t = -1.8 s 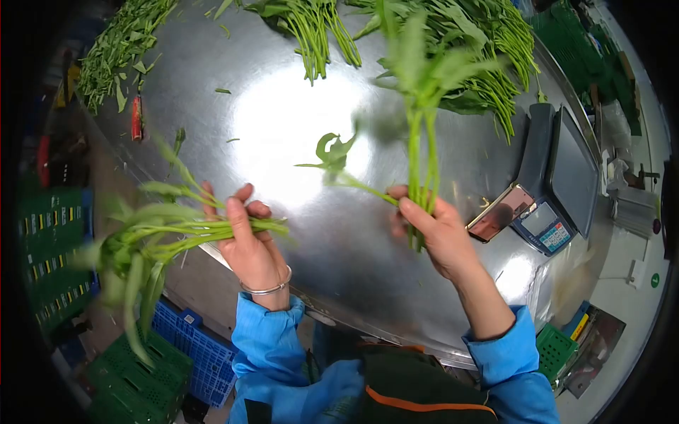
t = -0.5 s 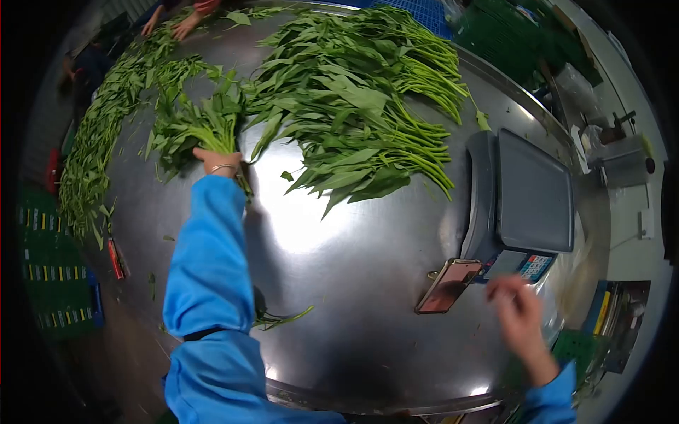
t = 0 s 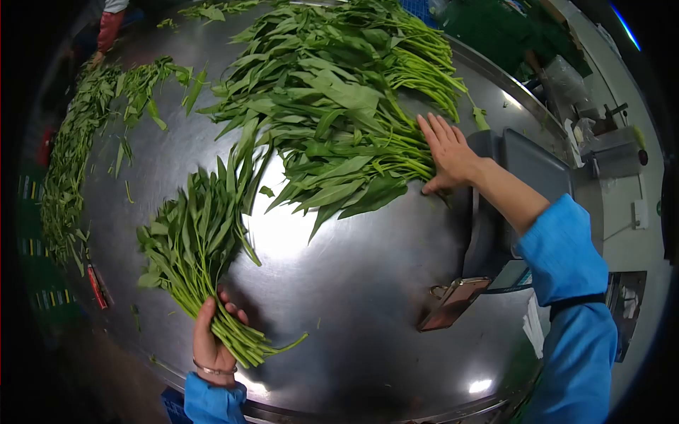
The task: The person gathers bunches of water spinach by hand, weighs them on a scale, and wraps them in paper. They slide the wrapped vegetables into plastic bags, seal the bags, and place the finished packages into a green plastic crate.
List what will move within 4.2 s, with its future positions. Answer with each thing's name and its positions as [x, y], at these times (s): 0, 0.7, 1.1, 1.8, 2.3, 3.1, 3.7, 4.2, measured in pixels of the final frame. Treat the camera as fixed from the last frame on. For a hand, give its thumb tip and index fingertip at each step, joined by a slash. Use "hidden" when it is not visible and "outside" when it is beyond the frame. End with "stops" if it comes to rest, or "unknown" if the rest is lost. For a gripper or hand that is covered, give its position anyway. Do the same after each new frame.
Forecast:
bunch of water spinach: [204, 260] [187, 187] [113, 252] outside outside [554, 194] stops
bunch of water spinach: [355, 159] [358, 110] [534, 39] [345, 399] outside hidden hidden hidden
left hand: [211, 301]/[217, 285] [233, 232]/[209, 219] [139, 273]/[146, 255] outside outside [557, 291]/[552, 269] [341, 376]/[342, 360] [295, 331]/[294, 319]
right hand: [429, 188]/[422, 118] [449, 127]/[442, 97] [516, 56]/[510, 65] outside outside [577, 254]/[586, 232] [470, 396]/[467, 391] [552, 313]/[564, 310]

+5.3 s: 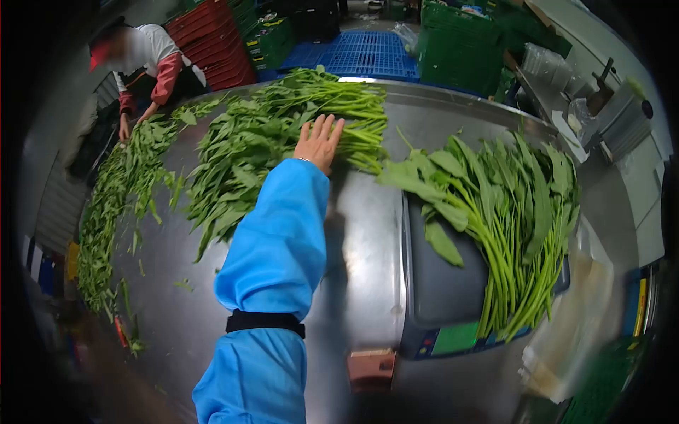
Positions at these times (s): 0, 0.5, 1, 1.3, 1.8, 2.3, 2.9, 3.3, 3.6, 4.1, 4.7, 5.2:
bunch of water spinach: [265, 159] [224, 187] [146, 253] [236, 383] [241, 401] [247, 392] [241, 389] [249, 389] stops
translucent beige wrapping sheet: [571, 323] [571, 323] [571, 323] [571, 323] [571, 323] [571, 323] [571, 323] [571, 323] [571, 323] [571, 323] [571, 323] [562, 366]

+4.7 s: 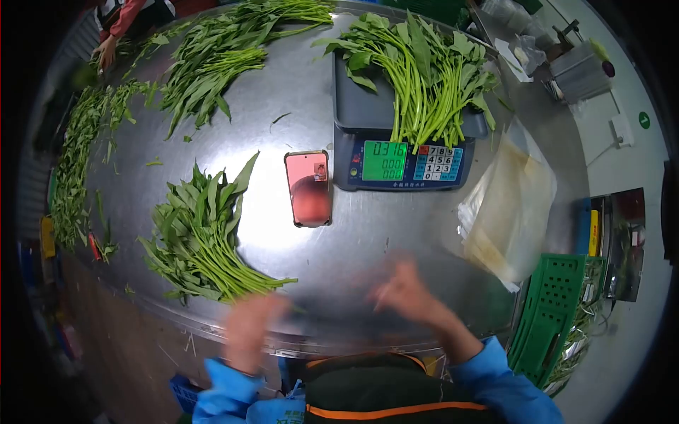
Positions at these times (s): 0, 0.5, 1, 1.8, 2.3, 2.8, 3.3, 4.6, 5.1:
bunch of water spinach: [424, 79] [424, 79] [424, 79] [425, 70] [537, 204] [492, 246] [486, 247] [443, 278] [433, 291]
translucent beige wrapping sheet: [509, 210] [503, 224] [475, 249] [475, 249] [475, 249] [475, 249] [475, 249] [431, 295] [432, 289]
left hand: [271, 317]/[274, 297] [161, 277]/[140, 266] [176, 246]/[152, 229] [445, 85]/[425, 71] [541, 271]/[541, 252] [475, 276]/[442, 255] [438, 260]/[439, 247] [430, 331]/[425, 319] [436, 300]/[429, 295]
right hand: [379, 300]/[379, 263] [466, 257]/[477, 231] [512, 234]/[516, 228] [439, 84]/[455, 82] [548, 259]/[537, 245] [518, 272]/[521, 256] [518, 280]/[514, 280] [426, 246]/[434, 228] [444, 327]/[441, 295]

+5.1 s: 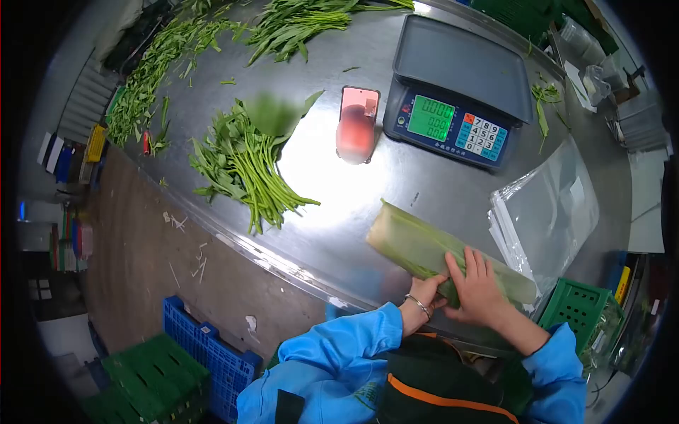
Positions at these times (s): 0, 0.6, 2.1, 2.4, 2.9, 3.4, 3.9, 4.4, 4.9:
bunch of water spinach: [446, 258] [481, 286] [502, 372] [493, 367] [506, 316] [503, 303] [493, 279] [496, 281] [502, 274]
translucent beige wrapping sheet: [446, 258] [478, 292] [509, 371] [499, 370] [514, 320] [509, 309] [505, 276] [503, 272] [505, 282]
clear plastic bag with label: [546, 212] [546, 212] [531, 220] [535, 221] [542, 223] [550, 206] [537, 205] [529, 212] [525, 230]
left hand: [446, 271]/[441, 266] [435, 284]/[438, 269] [484, 260]/[491, 254] [492, 250]/[506, 242] [545, 248]/[548, 244] [540, 237]/[550, 234] [510, 228]/[484, 194] [498, 224]/[493, 226] [485, 260]/[477, 254]
right hand: [444, 296]/[451, 254] [489, 325]/[512, 270] [474, 404]/[514, 391] [465, 403]/[505, 389] [506, 327]/[539, 300] [509, 306]/[544, 288] [548, 274]/[565, 264] [545, 268]/[542, 263] [547, 289]/[529, 283]

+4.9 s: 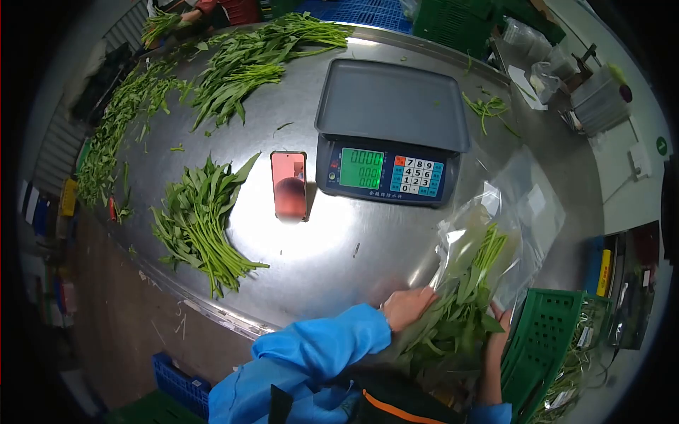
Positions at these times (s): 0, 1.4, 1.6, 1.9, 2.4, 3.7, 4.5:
bunch of water spinach: [462, 302] [491, 315] [504, 328] [506, 331] [503, 295] [460, 288] [460, 288]
translucent beige wrapping sheet: [462, 313] [476, 362] [506, 368] [510, 377] [635, 282] [534, 248] [534, 248]
clear plastic bag with label: [480, 254] [458, 330] [479, 337] [487, 336] [500, 304] [456, 305] [450, 302]
left hand: [433, 299]/[425, 293] outside/[526, 416] [447, 400]/[491, 327] [456, 369]/[489, 288] [524, 296]/[543, 262] [380, 336]/[374, 336] [369, 332]/[369, 335]
right hand: [510, 310]/[490, 306] [595, 379]/[588, 358] [597, 367]/[591, 352] outside unknown

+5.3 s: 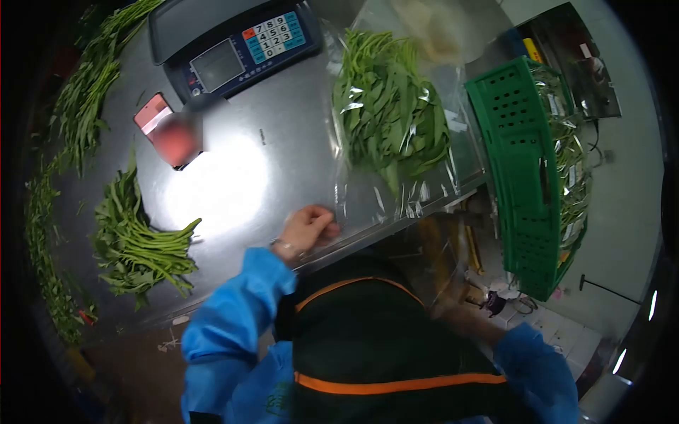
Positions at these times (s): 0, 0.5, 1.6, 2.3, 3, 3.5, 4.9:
bunch of water spinach: [390, 106] [390, 106] [468, 84] [363, 188] [440, 186] [618, 142] [595, 135]
clear plastic bag with label: [395, 132] [389, 125] [482, 76] [363, 188] [440, 186] [618, 142] [595, 135]
left hand: [329, 215]/[330, 218] [336, 195]/[357, 187] unknown
right hand: [438, 321]/[436, 315] [460, 178]/[449, 174] [621, 119]/[607, 114] [470, 236]/[469, 220] [500, 215]/[509, 203] unknown

